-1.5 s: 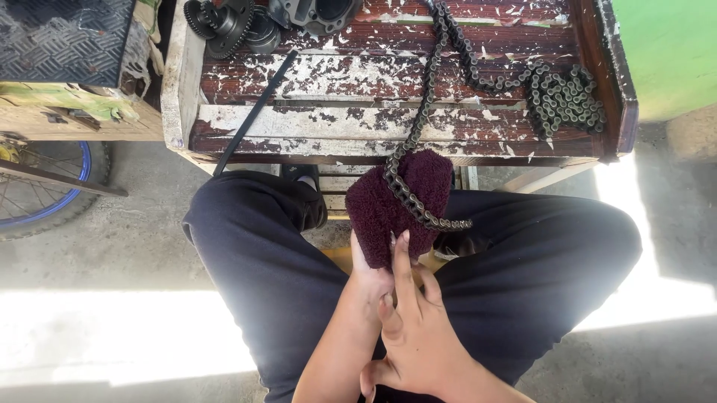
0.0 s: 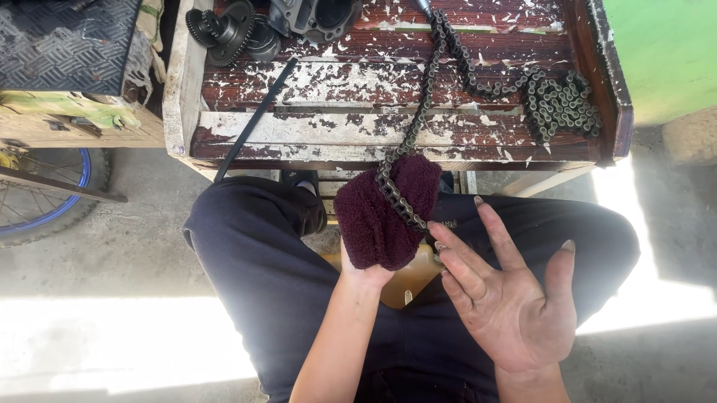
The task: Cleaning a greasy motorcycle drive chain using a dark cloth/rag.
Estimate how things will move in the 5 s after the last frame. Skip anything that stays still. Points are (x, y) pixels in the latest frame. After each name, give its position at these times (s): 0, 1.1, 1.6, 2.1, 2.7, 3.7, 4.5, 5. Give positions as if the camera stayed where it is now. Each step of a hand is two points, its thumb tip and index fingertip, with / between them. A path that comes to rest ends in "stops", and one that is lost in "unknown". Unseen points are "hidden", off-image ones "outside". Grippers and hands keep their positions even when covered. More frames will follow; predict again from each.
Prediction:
maroon cloth rag: (384, 213) (385, 218) (386, 217) (407, 217) (411, 208) (415, 202) (414, 205) (434, 223)
motorcycle drive chain: (422, 112) (423, 116) (424, 115) (427, 114) (433, 114) (421, 116) (407, 115) (405, 118)
left hand: (341, 218)/(354, 217) (348, 219)/(354, 218) (387, 204)/(390, 203) (393, 207)/(394, 215) (405, 192)/(408, 190) (407, 164)/(406, 195) (390, 161)/(400, 180) (407, 209)/(419, 216)
right hand: (570, 247)/(484, 208) (570, 262)/(476, 223) (569, 253)/(476, 219) (407, 257)/(418, 261) (402, 265)/(415, 287) (407, 263)/(426, 288) (408, 265)/(425, 287) (417, 258)/(425, 291)

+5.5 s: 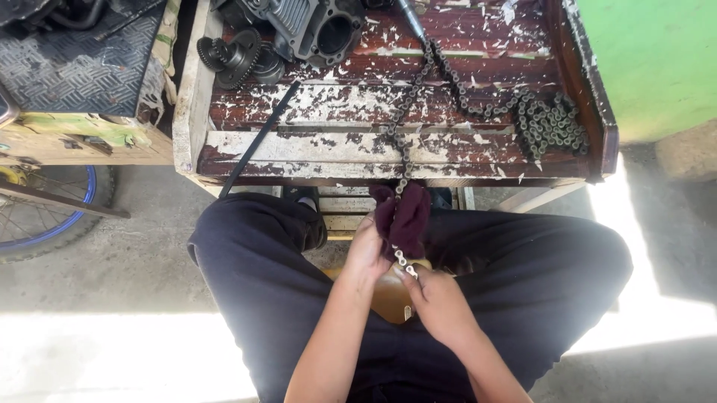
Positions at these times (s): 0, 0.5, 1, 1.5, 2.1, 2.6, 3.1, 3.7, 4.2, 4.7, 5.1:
motorcycle drive chain: (393, 130) (400, 128) (398, 127) (390, 128) (395, 126) (401, 125) (404, 128) (413, 128) stops
left hand: (377, 198)/(397, 197) (369, 209)/(391, 198) (394, 220)/(396, 214) (385, 191)/(383, 227) (405, 200)/(408, 190) (394, 195)/(400, 188) (383, 190)/(395, 192) (391, 201)/(393, 203) (390, 188)/(397, 203) (373, 176)/(385, 202) (389, 189)/(392, 183)
right hand: (402, 271)/(411, 289) (408, 272)/(414, 298) (410, 275)/(415, 295) (406, 275)/(419, 292) (400, 277)/(415, 304) (408, 275)/(422, 302) (407, 276)/(421, 301) (394, 292)/(408, 312) (387, 307)/(408, 326) (387, 302)/(408, 319) (394, 290)/(413, 317)

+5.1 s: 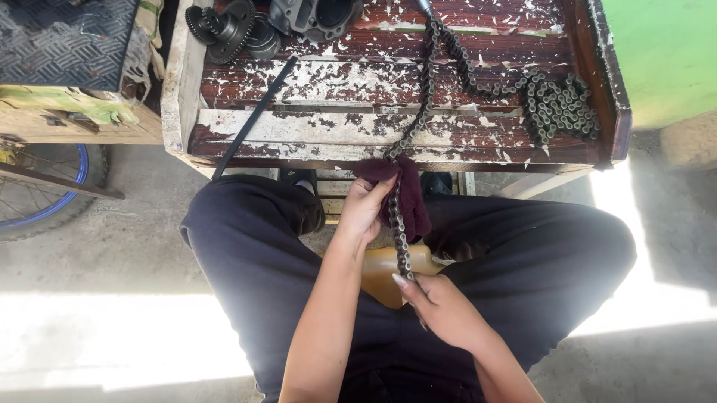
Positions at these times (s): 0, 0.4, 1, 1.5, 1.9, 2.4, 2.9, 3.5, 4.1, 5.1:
maroon cloth rag: (406, 197) (383, 212) (433, 227) (422, 227) (422, 227) (409, 211) (381, 213) (396, 217) (422, 214) (398, 205)
left hand: (395, 176)/(398, 171) (379, 171)/(376, 190) (422, 226)/(413, 219) (427, 245)/(428, 220) (413, 221)/(408, 248) (365, 208)/(357, 227) (371, 199)/(390, 201) (396, 201)/(396, 196) (415, 212)/(417, 201) (388, 203)/(388, 195)
right hand: (398, 281)/(417, 308) (414, 273)/(430, 301) (431, 269)/(440, 300) (433, 267)/(440, 298) (420, 264)/(429, 298) (391, 287)/(418, 314) (399, 285)/(417, 315) (397, 285)/(416, 310) (390, 285)/(394, 297) (394, 258)/(395, 253)

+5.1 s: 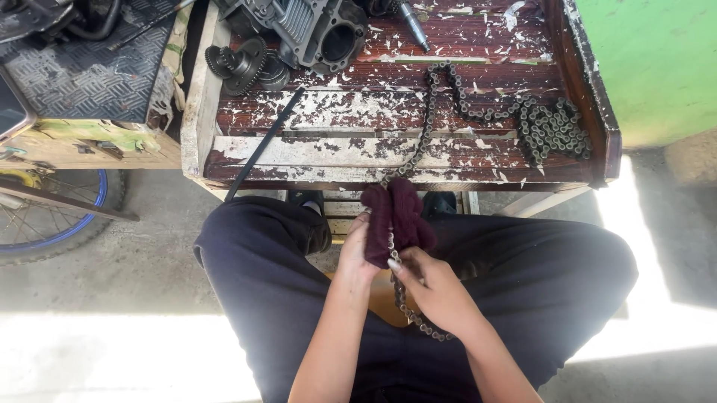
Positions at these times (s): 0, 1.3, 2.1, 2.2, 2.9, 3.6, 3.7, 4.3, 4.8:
maroon cloth rag: (395, 219) (380, 212) (375, 218) (373, 214) (377, 213) (378, 206) (376, 204) (375, 219) (386, 219)
motorcycle drive chain: (427, 134) (396, 123) stops
left hand: (386, 218)/(385, 211) (369, 207)/(366, 204) (362, 209)/(360, 208) (364, 209)/(362, 209) (374, 210)/(373, 212) (379, 202)/(385, 203) (382, 198)/(388, 199) (374, 211)/(380, 208) (376, 218)/(379, 213)
right hand: (391, 270)/(393, 266) (435, 218)/(445, 237) (443, 238)/(455, 241) (449, 221)/(465, 209) (429, 217)/(438, 201) (395, 218)/(411, 206) (393, 219)/(409, 210) (396, 216)/(415, 210) (399, 216)/(419, 210)

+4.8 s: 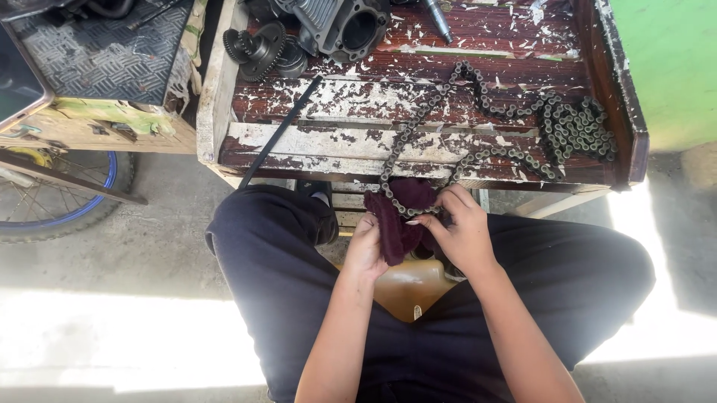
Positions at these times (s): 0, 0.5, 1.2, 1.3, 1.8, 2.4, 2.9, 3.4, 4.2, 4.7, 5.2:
maroon cloth rag: (400, 216) (392, 219) (384, 221) (389, 224) (406, 211) (392, 202) (398, 215) (400, 206) (402, 215) (401, 213) (393, 212)
left hand: (390, 215)/(394, 210) (370, 218)/(374, 211) (353, 233)/(357, 217) (361, 223)/(361, 212) (391, 205)/(393, 198) (384, 193)/(389, 193) (388, 198)/(395, 190) (395, 203)/(392, 199) (394, 212)/(395, 209) (401, 210)/(404, 211) (393, 209)/(395, 211)
right hand: (416, 215)/(437, 210) (422, 215)/(441, 209) (429, 208)/(452, 205) (432, 206)/(454, 203) (428, 216)/(433, 208) (419, 216)/(424, 213) (391, 239)/(419, 217) (395, 226)/(413, 216) (425, 218)/(440, 202) (417, 219)/(421, 214) (414, 215)/(421, 212)

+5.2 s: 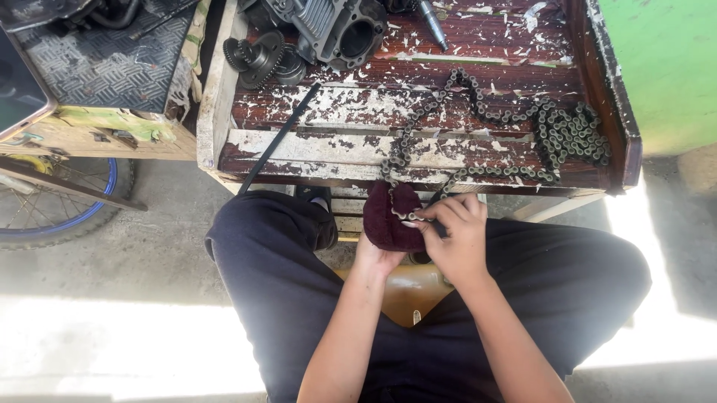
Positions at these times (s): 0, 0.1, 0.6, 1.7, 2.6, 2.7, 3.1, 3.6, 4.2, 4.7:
maroon cloth rag: (392, 216) (391, 217) (392, 214) (391, 205) (386, 209) (378, 205) (384, 209) (389, 205) (389, 206) (383, 206)
left hand: (392, 213)/(394, 215) (390, 212)/(391, 214) (397, 199)/(401, 199) (362, 211)/(367, 209) (362, 211)/(370, 210) (363, 211)/(371, 210) (364, 209)/(372, 209) (363, 206)/(372, 206) (363, 196)/(371, 198) (394, 178)/(399, 182)

